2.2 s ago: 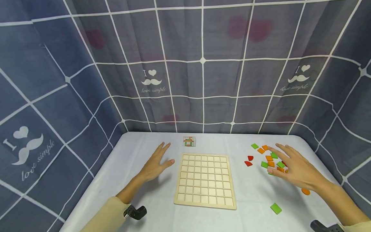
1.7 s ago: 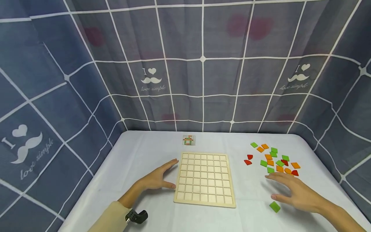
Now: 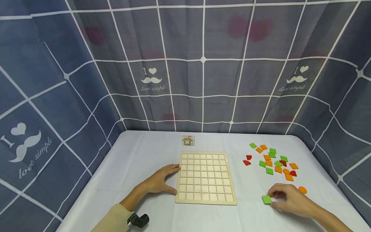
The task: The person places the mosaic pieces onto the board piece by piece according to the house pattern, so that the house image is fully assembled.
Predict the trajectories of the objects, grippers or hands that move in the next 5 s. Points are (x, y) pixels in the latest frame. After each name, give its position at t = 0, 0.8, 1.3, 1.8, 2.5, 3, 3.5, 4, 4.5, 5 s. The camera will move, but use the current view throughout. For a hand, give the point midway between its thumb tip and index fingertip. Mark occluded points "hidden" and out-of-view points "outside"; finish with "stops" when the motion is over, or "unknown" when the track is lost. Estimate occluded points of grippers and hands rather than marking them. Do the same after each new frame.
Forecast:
green square tile: (267, 200) (232, 178) (205, 184) (191, 191) (190, 194) stops
right hand: (270, 203) (234, 183) (206, 188) (191, 196) (191, 199) (191, 198) (203, 186) (224, 172) (248, 166) (263, 168)

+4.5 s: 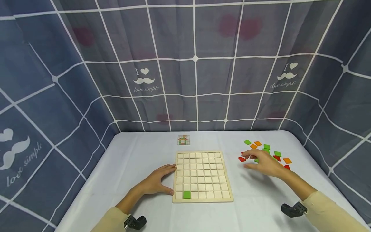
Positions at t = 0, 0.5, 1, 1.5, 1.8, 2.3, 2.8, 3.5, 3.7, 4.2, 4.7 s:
green square tile: (263, 166) (263, 166) (263, 166) (264, 166) (264, 166) (255, 162) (238, 161) (219, 169) (213, 171) (202, 177) (191, 184)
right hand: (243, 163) (258, 164) (267, 167) (266, 170) (266, 170) (257, 166) (240, 165) (219, 171) (214, 174) (202, 181) (190, 187)

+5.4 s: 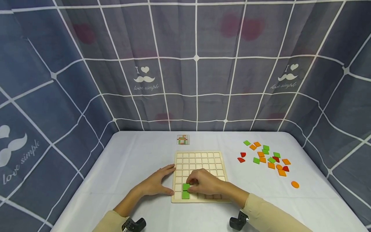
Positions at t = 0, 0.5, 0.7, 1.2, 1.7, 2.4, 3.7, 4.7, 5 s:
green square tile: (256, 160) (256, 160) (256, 160) (256, 160) (256, 160) hidden (257, 160) (242, 157) (234, 158)
right hand: (185, 191) (184, 190) (185, 190) (200, 180) (214, 172) (236, 163) (258, 163) (243, 160) (234, 161)

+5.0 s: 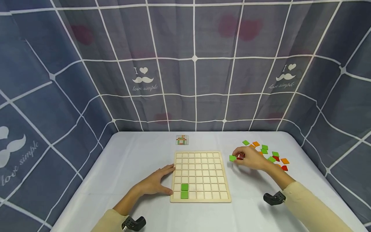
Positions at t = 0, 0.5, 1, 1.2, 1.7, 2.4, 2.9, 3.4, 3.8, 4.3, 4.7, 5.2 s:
green square tile: (232, 158) (213, 165) (198, 172) (191, 175) (186, 179) stops
right hand: (233, 161) (213, 167) (197, 175) (190, 179) (185, 182) (184, 182) (190, 179) (206, 169) (230, 161) (255, 156) (262, 160) (264, 161)

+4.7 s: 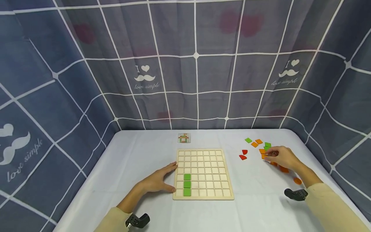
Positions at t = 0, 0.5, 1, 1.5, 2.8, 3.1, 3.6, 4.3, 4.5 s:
orange square tile: (264, 157) (264, 157) (258, 153) (237, 154) (202, 187) (197, 193) stops
right hand: (265, 158) (267, 159) (260, 156) (240, 158) (203, 192) (198, 198) (195, 196) (208, 189) (216, 184)

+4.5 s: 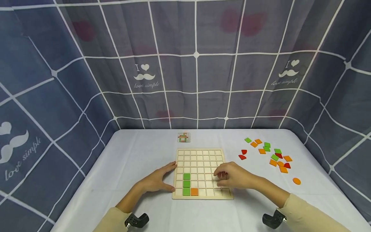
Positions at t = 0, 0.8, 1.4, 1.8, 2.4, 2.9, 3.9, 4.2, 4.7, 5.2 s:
orange square tile: (273, 162) (273, 162) (273, 162) (273, 162) (256, 155) (238, 160) (209, 185) (204, 192) (202, 192) (202, 190)
right hand: (215, 184) (255, 163) (273, 165) (273, 165) (256, 158) (236, 163) (207, 189) (202, 197) (200, 196) (198, 195)

